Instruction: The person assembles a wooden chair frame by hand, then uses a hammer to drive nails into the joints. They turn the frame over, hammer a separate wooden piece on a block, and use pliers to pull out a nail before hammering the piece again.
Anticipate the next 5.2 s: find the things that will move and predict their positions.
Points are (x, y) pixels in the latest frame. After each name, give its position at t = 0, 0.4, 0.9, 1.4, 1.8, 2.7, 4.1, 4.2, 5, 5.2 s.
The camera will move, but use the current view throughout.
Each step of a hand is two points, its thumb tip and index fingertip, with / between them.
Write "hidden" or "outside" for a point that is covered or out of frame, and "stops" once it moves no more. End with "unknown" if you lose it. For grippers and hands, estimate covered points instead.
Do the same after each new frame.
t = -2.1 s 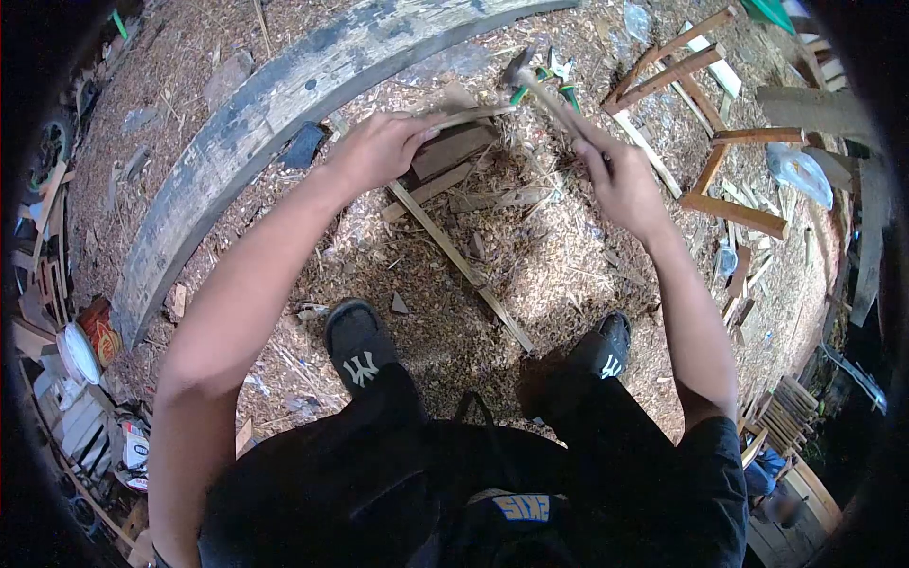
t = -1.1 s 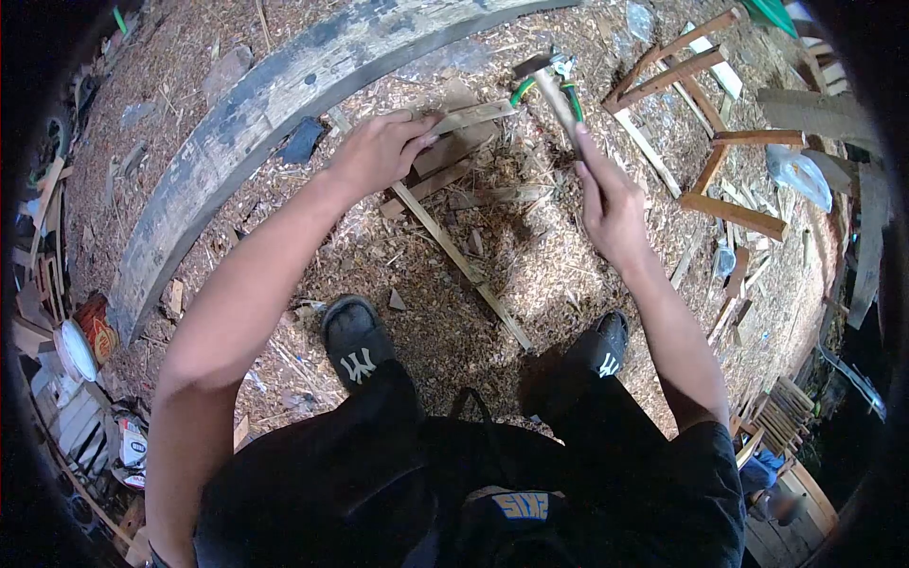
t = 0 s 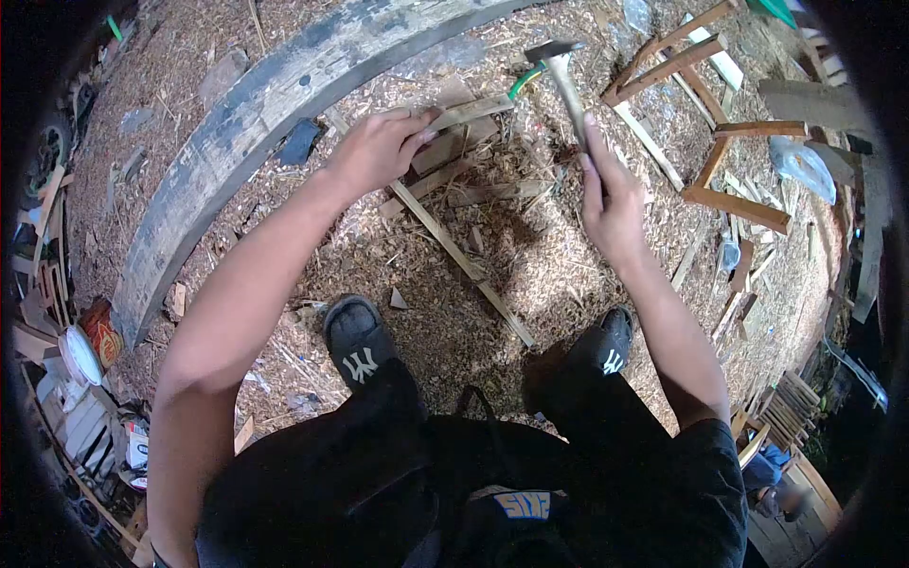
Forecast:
wooden-handled hammer: (578, 114) (546, 131) (544, 136) (572, 117) (564, 125) (564, 128) (551, 197) (551, 197) hidden hidden
short pale wooden slat: (442, 121) (445, 122) (442, 126) (446, 120) (445, 120) (447, 121) (411, 103) (410, 105) (402, 125) (401, 126)
green and yellow pliers: (544, 75) (544, 75) (544, 75) (544, 75) (544, 75) (544, 75) (552, 73) (550, 74) (492, 137) (506, 145)
left hand: (425, 138)/(433, 119) (427, 138)/(427, 126) (432, 133)/(436, 112) (429, 138)/(438, 117) (425, 135)/(436, 113) (429, 134)/(436, 112) (399, 103)/(385, 129) (395, 103)/(387, 127) (391, 119)/(391, 151) (394, 119)/(392, 152)
right hand: (583, 157)/(581, 117) (570, 167)/(556, 129) (565, 182)/(553, 141) (577, 167)/(568, 125) (580, 168)/(572, 130) (587, 169)/(594, 124) (565, 86)/(575, 83) (563, 99)/(574, 96) (506, 150)/(477, 128) (520, 143)/(499, 126)

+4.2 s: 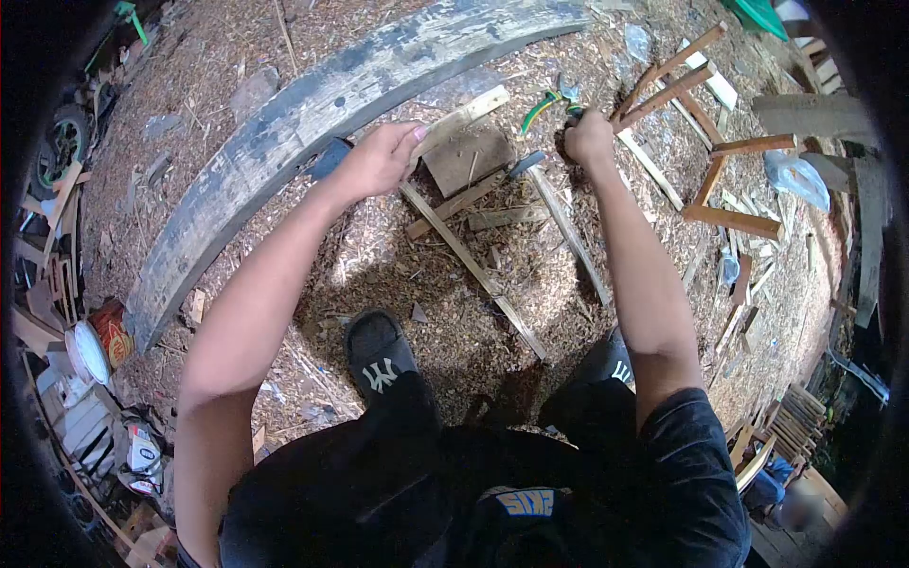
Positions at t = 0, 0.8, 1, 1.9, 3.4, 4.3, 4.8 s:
short pale wooden slat: (438, 131) (434, 149) (433, 149) (422, 151) (426, 156) stops
green and yellow pliers: (560, 104) (513, 161) (526, 168) (521, 155) (518, 160) stops
left hand: (425, 129)/(416, 150) (425, 142)/(422, 171) (428, 143)/(423, 173) (412, 149)/(415, 176) (413, 148)/(415, 181) (423, 150)/(435, 171) (421, 145)/(432, 172)
right hand: (572, 127)/(581, 125) (526, 173)/(499, 154) (539, 167)/(520, 152) (518, 169)/(530, 151) (527, 171)/(514, 170) (526, 173)/(499, 155) (517, 174)/(489, 163)

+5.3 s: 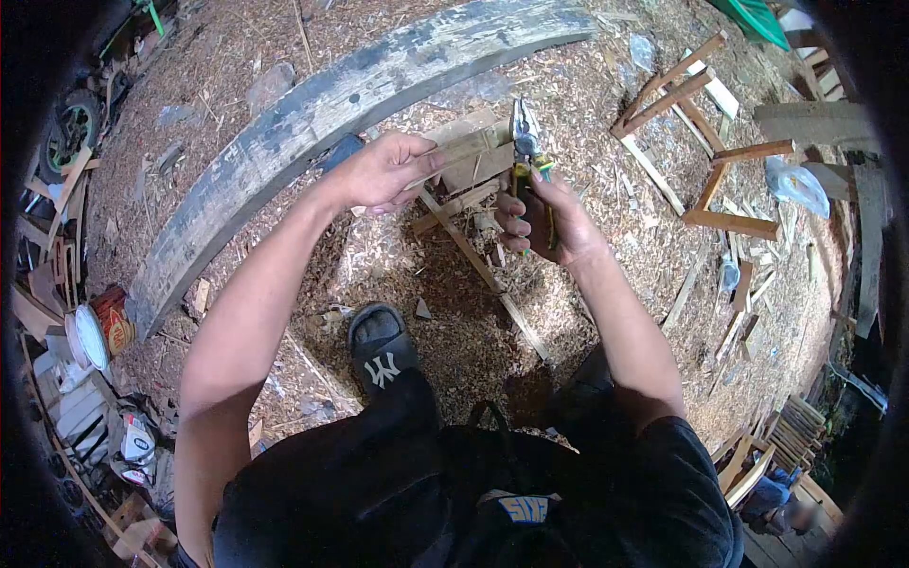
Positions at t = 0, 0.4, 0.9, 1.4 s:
short pale wooden slat: (440, 155) (445, 155) (436, 163) (402, 138)
green and yellow pliers: (528, 169) (534, 167) (533, 178) (537, 105)
left hand: (446, 157)/(431, 186) (456, 154)/(438, 185) (448, 163)/(418, 188) (395, 143)/(386, 175)
right hand: (534, 165)/(517, 185) (531, 156)/(520, 190) (510, 184)/(524, 209) (516, 106)/(526, 141)

